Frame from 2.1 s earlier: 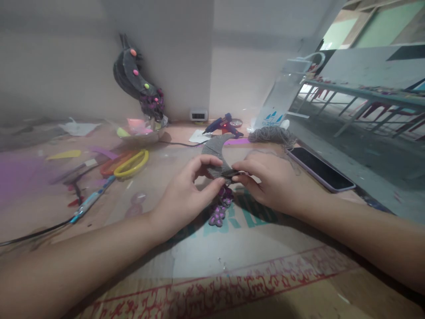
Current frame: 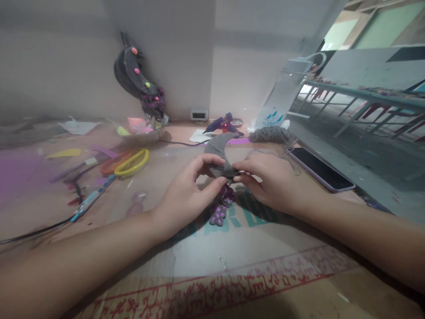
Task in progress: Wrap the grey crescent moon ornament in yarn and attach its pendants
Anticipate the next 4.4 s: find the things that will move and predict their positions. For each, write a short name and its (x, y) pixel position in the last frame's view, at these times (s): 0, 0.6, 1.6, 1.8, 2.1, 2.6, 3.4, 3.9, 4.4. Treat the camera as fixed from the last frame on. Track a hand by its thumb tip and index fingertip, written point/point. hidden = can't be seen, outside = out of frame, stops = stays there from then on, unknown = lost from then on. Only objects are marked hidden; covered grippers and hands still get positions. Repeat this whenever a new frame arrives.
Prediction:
small dark thread snips: (236, 172) (236, 173) (245, 174) (247, 175) (247, 176) (249, 171) stops
left hand: (223, 178)/(223, 164) (223, 179)/(222, 165) (222, 176)/(216, 146) (219, 173)/(218, 167) (218, 170)/(220, 171) (202, 152)/(204, 169) (219, 169)/(219, 182) (216, 175)/(221, 181) (217, 171)/(219, 183)
right hand: (237, 174)/(233, 170) (237, 173)/(234, 171) (233, 179)/(236, 182) (234, 178)/(237, 182) (234, 179)/(237, 183) (237, 173)/(240, 178) (237, 173)/(238, 176) stops

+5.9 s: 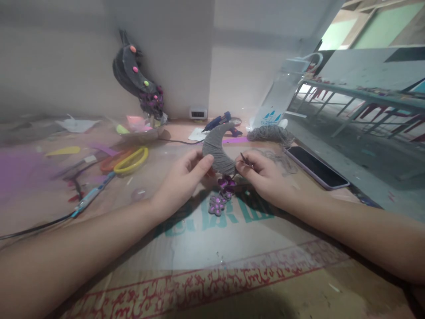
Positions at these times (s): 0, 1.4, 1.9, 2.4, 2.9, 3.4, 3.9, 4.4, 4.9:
grey yarn-wrapped crescent moon ornament with purple pendants: (214, 150) (213, 161) (214, 162) (213, 165) (215, 166) (215, 166) (216, 161) (213, 169) (215, 171)
small dark thread snips: (246, 161) (239, 176) (239, 176) (237, 177) (236, 180) (236, 181) (244, 175) (244, 181) (244, 181)
left hand: (214, 157)/(215, 162) (216, 163)/(215, 175) (214, 159)/(215, 178) (214, 164)/(216, 185) (214, 166)/(213, 189) (215, 166)/(214, 188) (217, 161)/(216, 178) (212, 158)/(208, 175) (217, 163)/(210, 178)
right hand: (236, 164)/(239, 173) (228, 177)/(229, 174) (231, 176)/(230, 175) (229, 180)/(229, 177) (227, 181)/(229, 179) (228, 182)/(230, 179) (228, 176)/(234, 182) (228, 184)/(232, 188) (228, 184)/(232, 188)

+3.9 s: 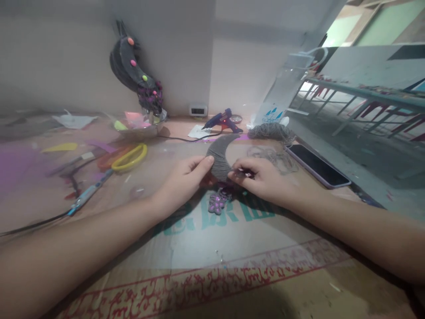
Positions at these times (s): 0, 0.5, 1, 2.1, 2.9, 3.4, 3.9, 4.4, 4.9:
grey yarn-wrapped crescent moon ornament with purple pendants: (216, 159) (214, 167) (215, 169) (224, 173) (229, 179) (230, 178) (222, 167) stops
small dark thread snips: (244, 173) (244, 179) (244, 180) (244, 168) (249, 162) (248, 161) (240, 151) (235, 161) (234, 163)
left hand: (217, 158)/(216, 176) (212, 155)/(208, 173) (217, 161)/(210, 176) (226, 179)/(225, 159) (228, 183)/(232, 157) (229, 187)/(234, 159) (219, 175)/(223, 152) (217, 173)/(220, 147) (219, 174)/(221, 148)
right hand: (228, 175)/(234, 180) (228, 182)/(232, 187) (228, 182)/(232, 186) (231, 169)/(238, 177) (233, 165)/(246, 180) (233, 165)/(248, 179) (241, 154)/(230, 146) (238, 166)/(233, 159) (235, 168)/(232, 160)

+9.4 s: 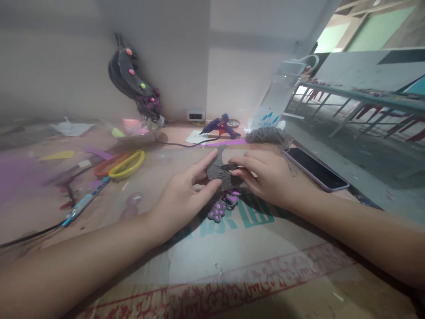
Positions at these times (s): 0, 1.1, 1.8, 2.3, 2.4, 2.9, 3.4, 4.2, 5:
grey yarn-wrapped crescent moon ornament with purple pendants: (217, 171) (218, 171) (219, 172) (226, 185) (221, 188) (221, 187) (216, 174) stops
small dark thread snips: (231, 167) (232, 166) (233, 168) (253, 164) (248, 171) (247, 168) (231, 169) (234, 166) (227, 171)
left hand: (218, 181)/(216, 149) (216, 180)/(217, 148) (217, 183)/(220, 151) (230, 189)/(232, 166) (230, 188)/(231, 185) (226, 185)/(225, 194) (221, 178)/(221, 183) (221, 177)/(221, 180) (212, 169)/(212, 182)
right hand: (234, 169)/(230, 165) (235, 171)/(231, 165) (235, 171)/(230, 167) (233, 164)/(233, 171) (230, 170)/(231, 177) (232, 167)/(232, 173) (232, 174)/(226, 165) (233, 170)/(227, 167) (230, 176)/(224, 169)

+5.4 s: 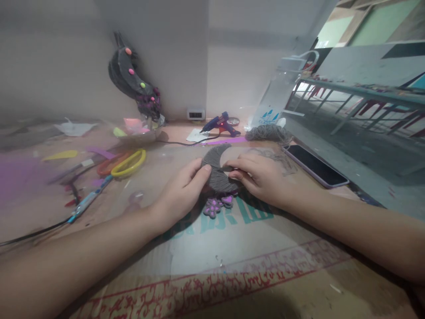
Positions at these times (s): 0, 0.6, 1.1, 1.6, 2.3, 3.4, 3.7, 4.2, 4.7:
grey yarn-wrapped crescent moon ornament with purple pendants: (212, 171) (212, 171) (212, 171) (212, 171) (213, 170) (211, 168) (211, 168) (211, 169) (207, 161)
small dark thread snips: (227, 168) (227, 168) (230, 165) (226, 169) (227, 169) (228, 166) (228, 166) (227, 167) (238, 159)
left hand: (213, 166)/(212, 179) (211, 166)/(211, 179) (212, 166)/(214, 178) (211, 166)/(212, 179) (211, 165)/(213, 177) (210, 163)/(214, 171) (210, 162)/(215, 170) (210, 162)/(218, 165) (208, 159)/(213, 162)
right hand: (230, 172)/(224, 169) (230, 172)/(226, 166) (233, 170)/(227, 166) (229, 173)/(225, 168) (229, 175)/(225, 167) (232, 170)/(226, 167) (232, 171)/(226, 168) (230, 171)/(226, 168) (230, 167)/(229, 161)

